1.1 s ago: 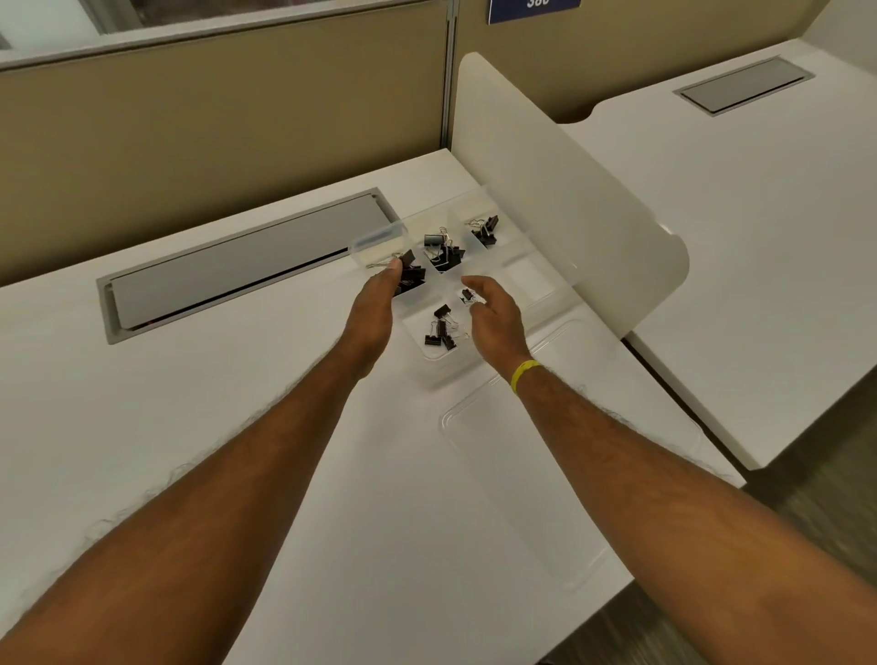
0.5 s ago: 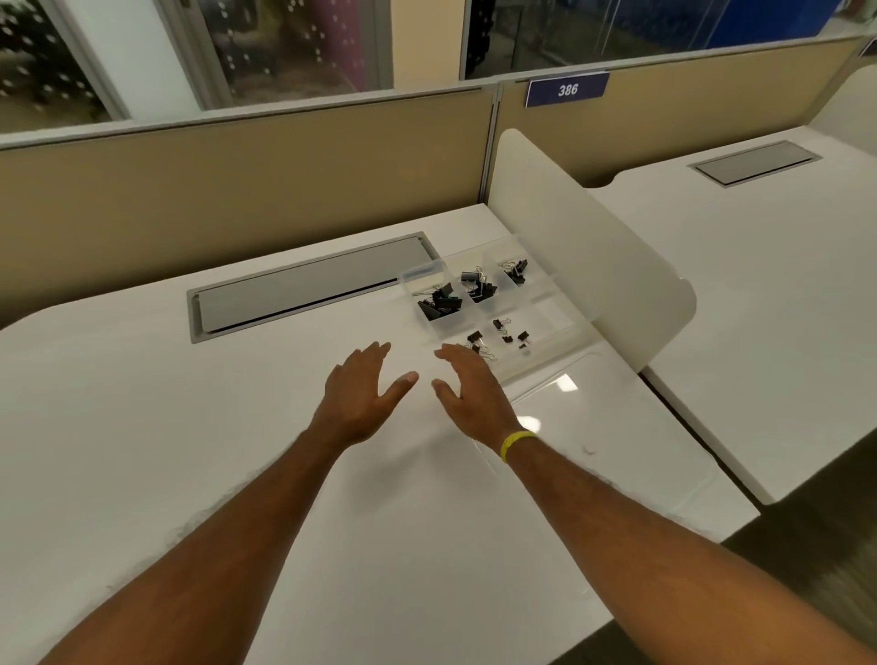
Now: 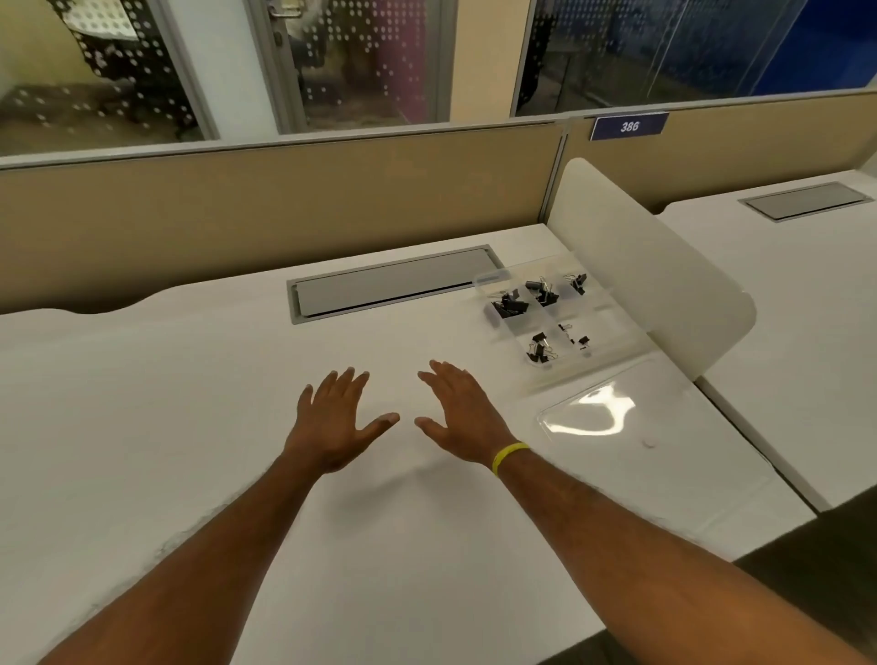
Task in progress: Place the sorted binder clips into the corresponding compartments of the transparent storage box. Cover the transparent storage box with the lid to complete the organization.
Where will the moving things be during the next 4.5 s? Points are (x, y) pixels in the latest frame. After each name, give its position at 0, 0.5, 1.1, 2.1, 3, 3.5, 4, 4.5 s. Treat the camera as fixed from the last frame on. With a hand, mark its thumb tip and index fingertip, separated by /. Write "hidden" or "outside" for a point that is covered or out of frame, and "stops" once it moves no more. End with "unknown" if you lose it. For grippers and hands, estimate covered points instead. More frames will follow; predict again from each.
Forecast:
transparent plastic lid with red dot: (650, 443) (650, 443) (650, 443) (650, 443) (652, 453) (638, 417) (569, 340) (565, 296)
left hand: (392, 414)/(364, 370) (303, 480)/(271, 417) (308, 502)/(286, 457) (510, 481)/(503, 433) (559, 457)/(551, 418) (530, 382)/(524, 379) (467, 359)/(479, 378) (492, 337)/(490, 330)
right hand: (418, 416)/(424, 369) (359, 466)/(375, 400) (383, 484)/(394, 427) (588, 464)/(596, 428) (679, 419)/(693, 405) (703, 404)/(692, 410) (665, 356)/(650, 352) (631, 285)/(628, 280)

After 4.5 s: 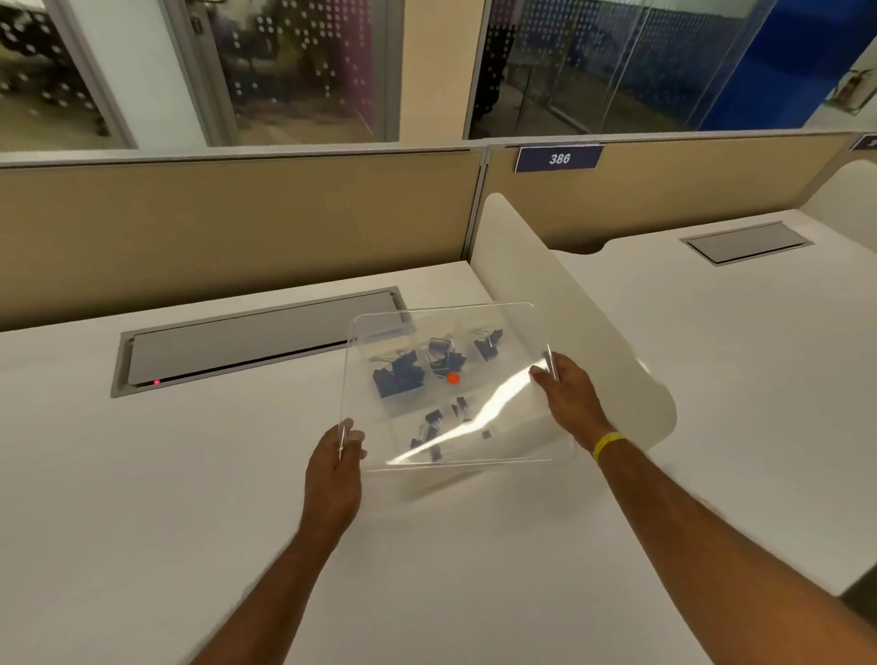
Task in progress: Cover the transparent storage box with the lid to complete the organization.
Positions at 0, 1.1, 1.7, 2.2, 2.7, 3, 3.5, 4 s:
left hand: (353, 435)/(356, 421) (361, 439)/(357, 433) (403, 403)/(362, 371) (405, 384)/(367, 356) (407, 365)/(368, 333) (408, 364)/(370, 332) (390, 390)/(362, 360) (393, 413)/(353, 374)
right hand: (535, 365)/(535, 355) (514, 369)/(523, 360) (513, 367)/(523, 356) (498, 357)/(507, 330) (449, 346)/(463, 316) (449, 348)/(463, 318) (512, 393)/(522, 362) (512, 395)/(523, 365)

